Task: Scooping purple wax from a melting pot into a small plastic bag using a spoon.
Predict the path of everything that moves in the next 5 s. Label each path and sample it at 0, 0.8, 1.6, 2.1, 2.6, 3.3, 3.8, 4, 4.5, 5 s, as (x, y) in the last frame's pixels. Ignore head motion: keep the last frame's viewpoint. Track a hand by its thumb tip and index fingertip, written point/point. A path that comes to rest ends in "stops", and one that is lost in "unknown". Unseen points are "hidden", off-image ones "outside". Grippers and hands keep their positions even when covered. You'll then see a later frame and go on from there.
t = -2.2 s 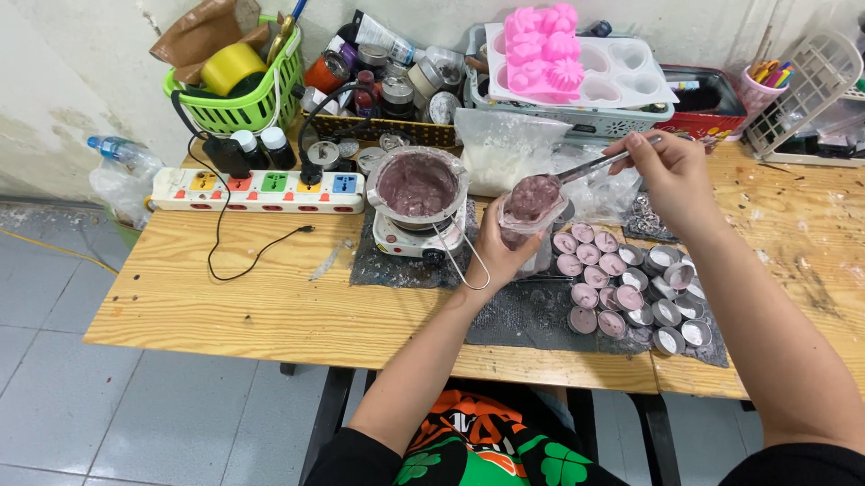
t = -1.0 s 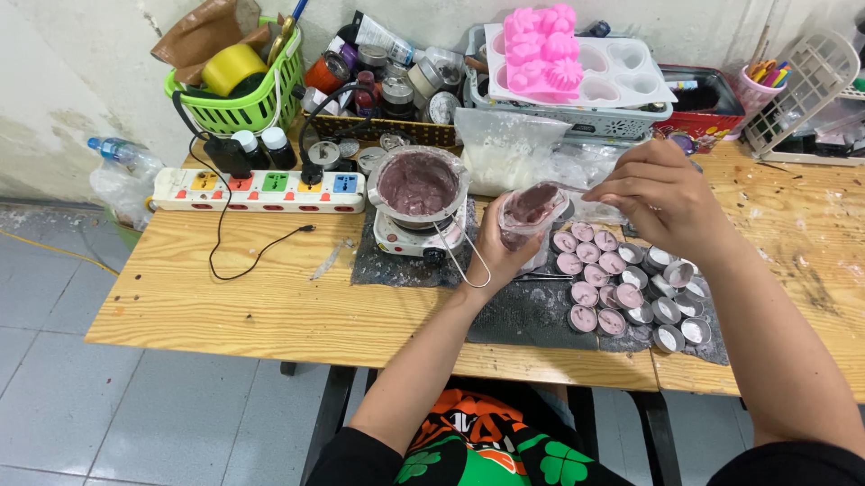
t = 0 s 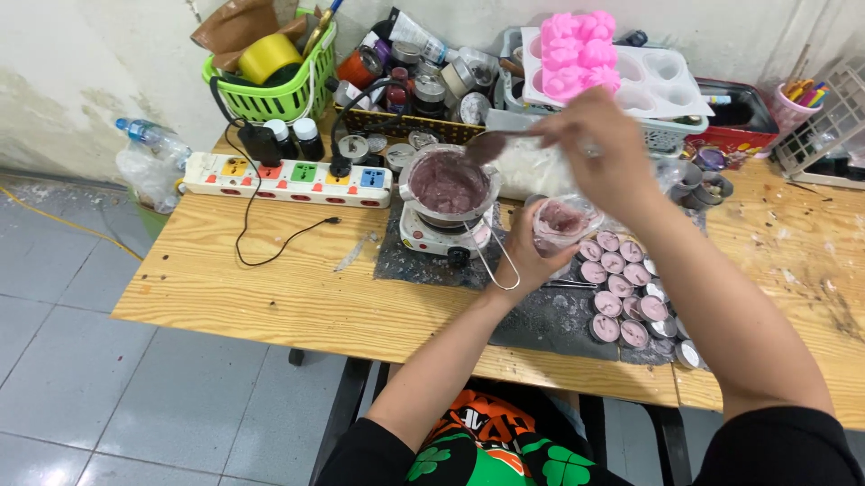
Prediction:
metal spoon: (514, 136) (477, 165) (457, 169) (470, 170) (485, 156) (500, 140) (503, 142) (499, 148) (499, 146) (539, 147)
right hand: (557, 133)/(539, 130) (509, 126)/(496, 144) (477, 187)/(469, 177) (494, 130)/(484, 149) (531, 115)/(514, 133) (556, 100)/(537, 117) (560, 102)/(540, 120) (551, 107)/(532, 125) (551, 105)/(532, 123) (604, 104)/(582, 122)

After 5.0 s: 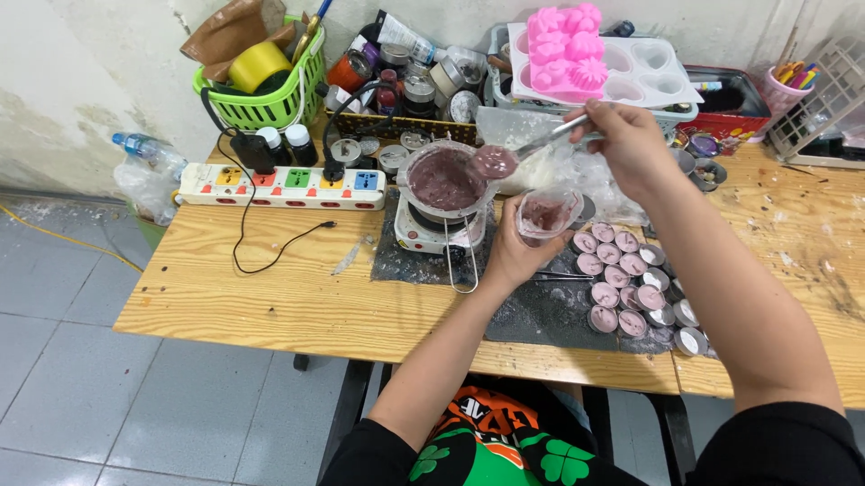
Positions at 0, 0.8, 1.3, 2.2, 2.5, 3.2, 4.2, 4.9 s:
metal spoon: (530, 146) (590, 191) (593, 193) (587, 199) (585, 205) (568, 155) (492, 174) (492, 174)
left hand: (567, 239)/(534, 198) (564, 241)/(527, 199) (562, 243)/(525, 200) (560, 242)/(525, 199) (560, 242)/(524, 200) (559, 240)/(526, 202) (558, 236)/(526, 199) (518, 209)/(535, 202)
right hand: (592, 101)/(571, 120) (643, 182)/(629, 187) (642, 207)/(632, 204) (629, 218)/(618, 216) (624, 220)/(615, 218) (647, 124)/(624, 141) (569, 222)/(559, 227) (588, 206)/(573, 205)

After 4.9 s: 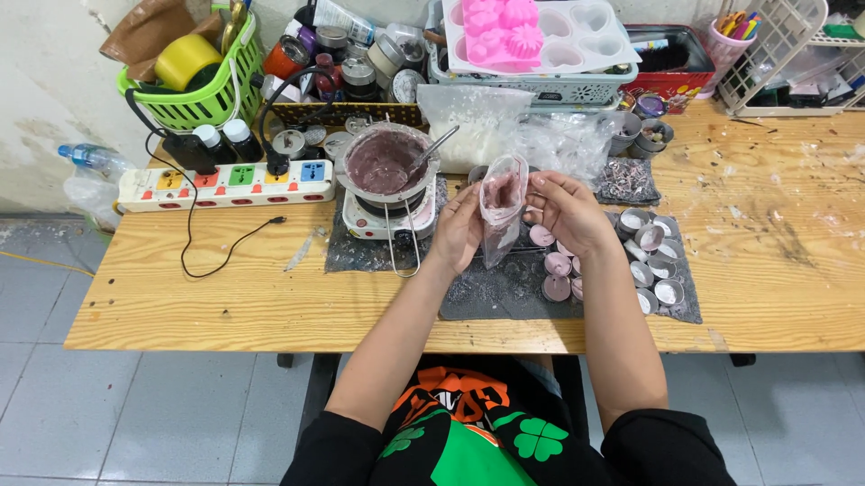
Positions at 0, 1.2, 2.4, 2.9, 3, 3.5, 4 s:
small clear plastic bag with purple wax: (501, 204) (523, 220) (513, 221) stops
left hand: (474, 188)/(491, 179) (491, 200)/(497, 205) (500, 192)/(503, 197) (503, 192)/(498, 196) (497, 192)/(492, 197) (490, 193)/(484, 194) (484, 192)/(476, 189)
right hand: (540, 178)/(525, 179) (556, 188)/(551, 190) (538, 230)/(531, 221) (540, 216)/(534, 218) (545, 211)/(543, 215) (551, 206)/(554, 209) (553, 204)/(554, 208)

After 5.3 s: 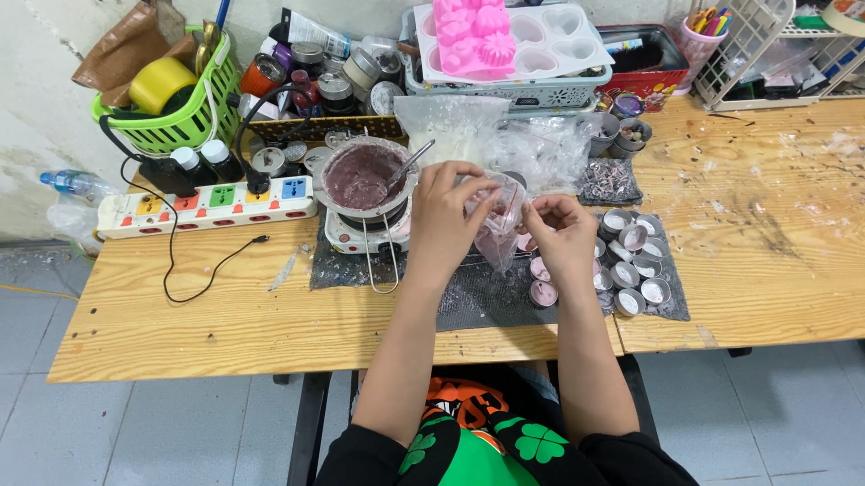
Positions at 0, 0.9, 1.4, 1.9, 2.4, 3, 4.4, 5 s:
left hand: (496, 200)/(493, 187) (474, 183)/(460, 163) (477, 194)/(467, 181) (477, 200)/(467, 181) (476, 199)/(443, 171) (484, 209)/(463, 178) (476, 202)/(461, 186) (468, 198)/(450, 179)
right hand: (526, 207)/(530, 209) (529, 203)/(534, 206) (527, 190)/(524, 189) (537, 187)/(535, 186) (529, 188)/(526, 189) (532, 195)/(523, 185) (502, 223)/(501, 197) (537, 196)/(527, 210)

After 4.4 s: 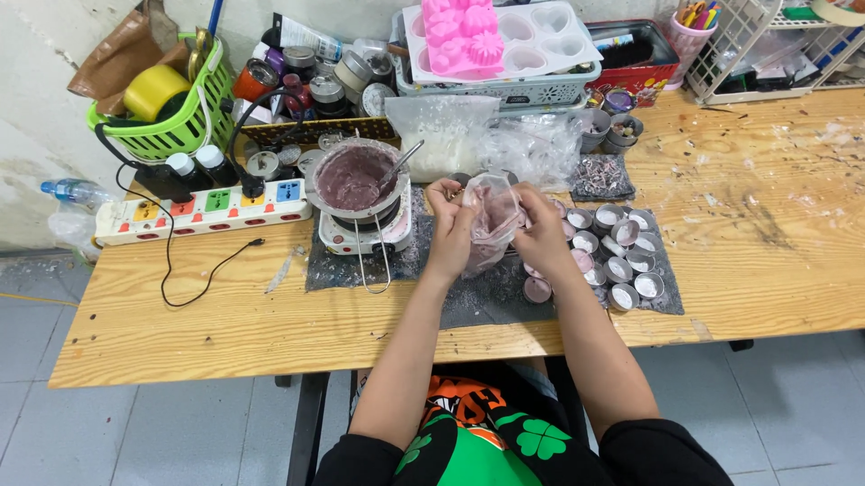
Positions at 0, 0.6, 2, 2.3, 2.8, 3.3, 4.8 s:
metal spoon: (400, 162) (400, 162) (393, 173) (395, 179) (392, 178) (362, 159) (336, 170)
small clear plastic bag with purple wax: (492, 220) (488, 210) (454, 200) (453, 212) (454, 210) (445, 223) (445, 221)
left hand: (472, 201)/(458, 185) (464, 197)/(447, 179) (464, 221)/(443, 204) (450, 259)/(426, 242) (339, 276)/(325, 256) (353, 259)/(327, 234) (331, 237)/(324, 208)
right hand: (499, 221)/(497, 196) (533, 194)/(524, 208) (411, 151)/(421, 142) (410, 159)/(430, 152) (415, 164)/(427, 151) (371, 142)/(372, 145) (336, 145)/(339, 142)

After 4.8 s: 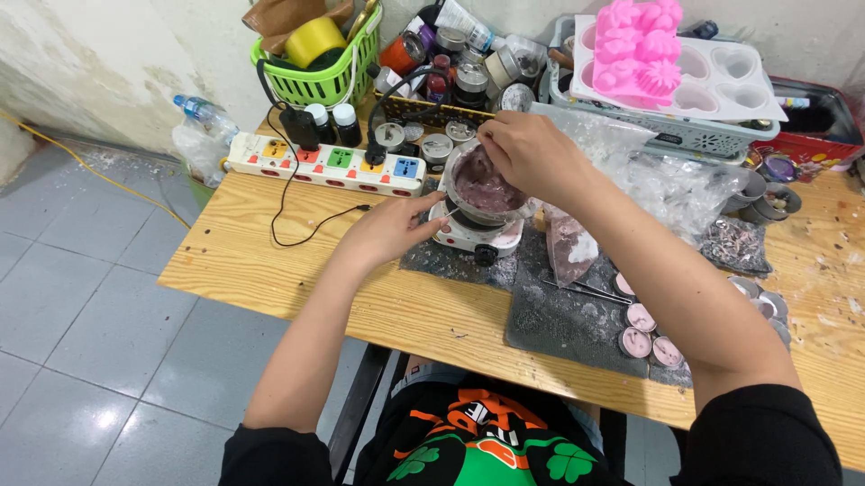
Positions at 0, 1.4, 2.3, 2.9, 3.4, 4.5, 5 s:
metal spoon: (482, 165) (520, 177) (528, 174) (508, 171) (514, 179) (537, 177) (490, 182)
left hand: (446, 225)/(443, 194) (447, 231)/(442, 201) (450, 228)/(438, 203) (459, 236)/(444, 210) (460, 236)/(445, 212) (466, 237)/(448, 223) (457, 225)/(438, 211)
right hand: (486, 139)/(488, 136) (544, 180)/(528, 171) (555, 180)/(547, 171) (520, 163)/(524, 159) (525, 178)/(525, 172) (576, 165)/(552, 170) (507, 185)/(496, 173)

